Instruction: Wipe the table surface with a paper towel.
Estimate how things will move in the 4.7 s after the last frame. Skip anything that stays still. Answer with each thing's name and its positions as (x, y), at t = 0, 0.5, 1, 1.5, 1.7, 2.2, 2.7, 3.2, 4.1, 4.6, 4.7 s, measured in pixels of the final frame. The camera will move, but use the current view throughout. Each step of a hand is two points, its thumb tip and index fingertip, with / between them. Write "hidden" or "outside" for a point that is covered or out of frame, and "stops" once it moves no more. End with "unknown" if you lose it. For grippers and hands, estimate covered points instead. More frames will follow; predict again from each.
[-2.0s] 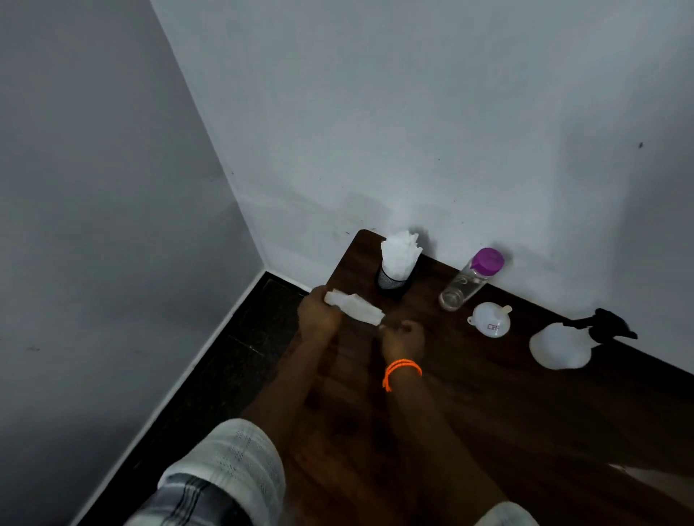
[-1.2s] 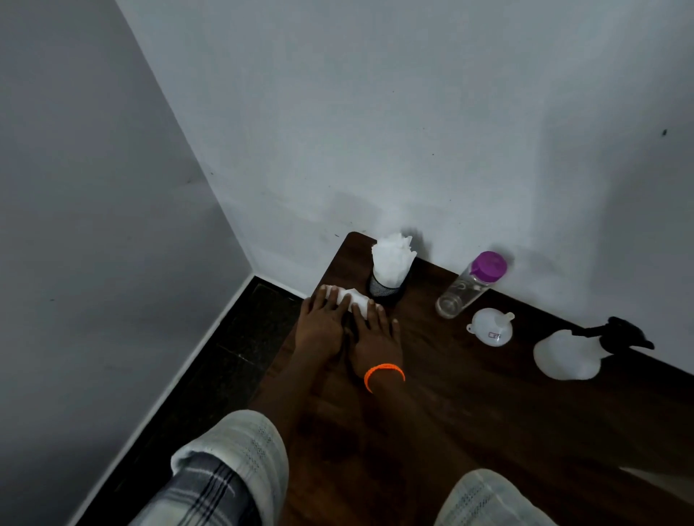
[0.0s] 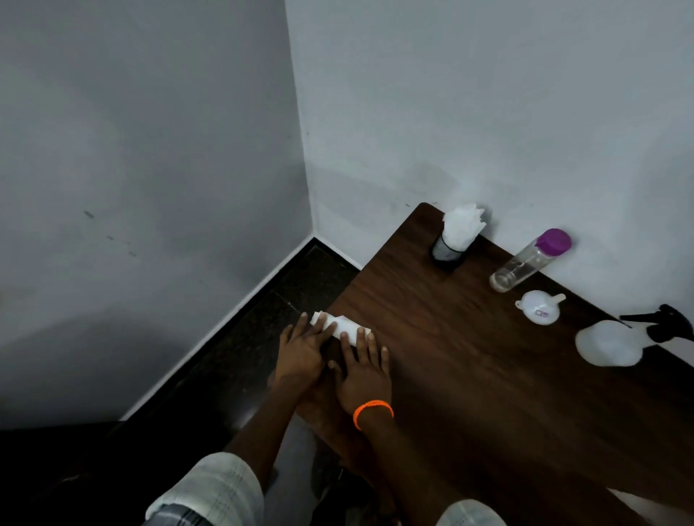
folded white paper towel: (342, 326) (304, 377) (333, 410) (392, 351) (415, 323) (477, 292) (490, 330) (434, 379) (404, 488) (464, 451) (474, 437)
left hand: (330, 359)/(334, 326) (286, 415)/(296, 380) (327, 458)/(328, 428) (391, 391)/(383, 361) (411, 354)/(408, 327) (471, 314)/(476, 288) (472, 352)/(480, 328) (410, 407)/(423, 381) outside/(388, 499) (440, 497)/(446, 457) (448, 479)/(456, 442)
right hand: (333, 364)/(343, 342) (304, 425)/(310, 393) (339, 457)/(343, 421) (391, 390)/(397, 365) (411, 357)/(418, 336) (474, 317)/(484, 300) (480, 358)/(494, 339) (423, 421)/(434, 393) outside/(410, 503) (462, 503)/(471, 467) (472, 485)/(480, 453)

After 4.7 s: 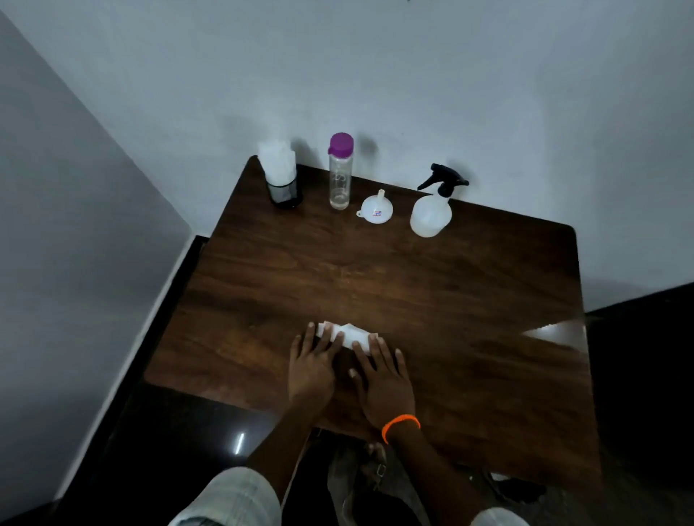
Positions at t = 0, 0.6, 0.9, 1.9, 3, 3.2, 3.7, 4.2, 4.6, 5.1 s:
folded white paper towel: (348, 336) (371, 259) (388, 238) (390, 336) (437, 381) (443, 348) (455, 273) (495, 255) (503, 293) (496, 372)
left hand: (336, 378)/(338, 347) (363, 278)/(365, 255) (378, 258)/(382, 235) (375, 365)/(381, 337) (430, 421)/(426, 388) (441, 376)/(437, 344) (449, 296)/(451, 267) (480, 272)/(488, 250) (485, 310)/(494, 287) (477, 406)/(477, 373)
right hand: (355, 373)/(357, 346) (374, 284)/(379, 265) (391, 259)/(397, 243) (392, 372)/(398, 343) (443, 420)/(446, 394) (448, 380)/(451, 358) (460, 297)/(464, 280) (498, 277)/(503, 264) (502, 318)/(511, 302) (499, 409)/(504, 384)

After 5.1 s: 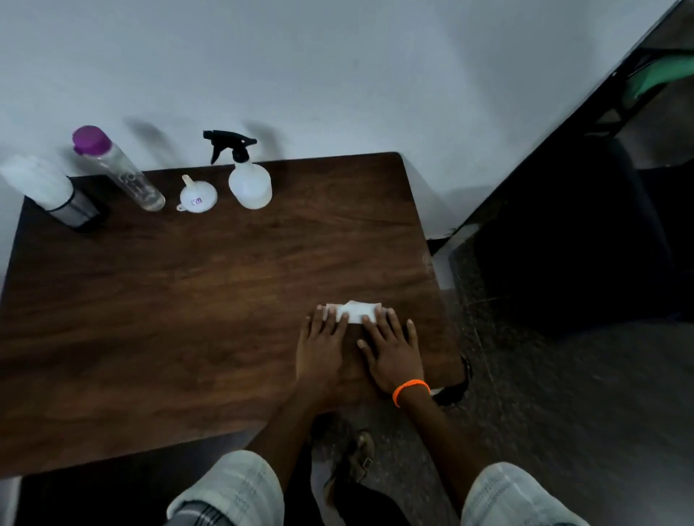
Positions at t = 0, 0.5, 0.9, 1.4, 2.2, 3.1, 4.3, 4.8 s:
folded white paper towel: (354, 311) (367, 372) (393, 348) (389, 260) (387, 197) (429, 321) (363, 388) (246, 410)
left hand: (344, 350)/(340, 319) (360, 424)/(357, 388) (391, 391)/(387, 360) (386, 283)/(383, 257) (381, 215)/(383, 194) (416, 346)/(424, 318) (348, 450)/(347, 415) (240, 482)/(240, 443)
right hand: (362, 344)/(366, 319) (384, 408)/(382, 379) (410, 384)/(409, 362) (398, 279)/(401, 263) (398, 217)/(402, 205) (443, 352)/(446, 330) (367, 429)/(377, 399) (261, 456)/(268, 418)

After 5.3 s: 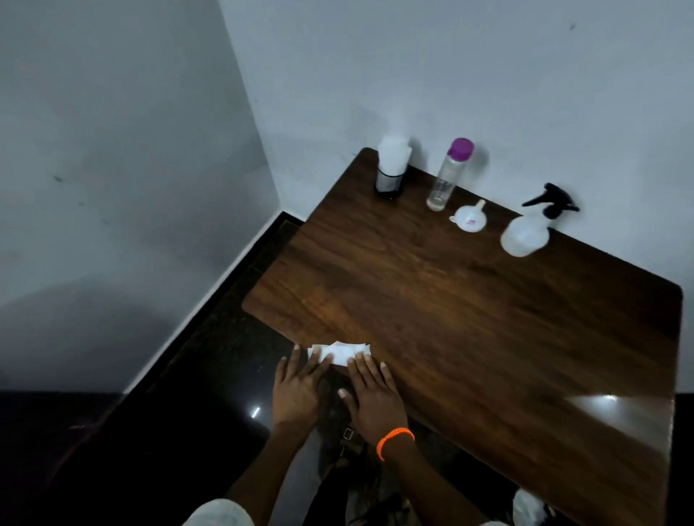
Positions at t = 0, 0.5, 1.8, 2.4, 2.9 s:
folded white paper towel: (339, 352) (285, 302) (344, 300) (425, 320) (606, 452)
left hand: (321, 390)/(328, 370) (268, 338)/(274, 315) (344, 295)/(345, 303) (426, 327)/(423, 321) (598, 454)/(610, 449)
right hand: (343, 394)/(352, 368) (293, 334)/(300, 315) (342, 300)/(342, 305) (423, 332)/(423, 319) (589, 458)/(610, 459)

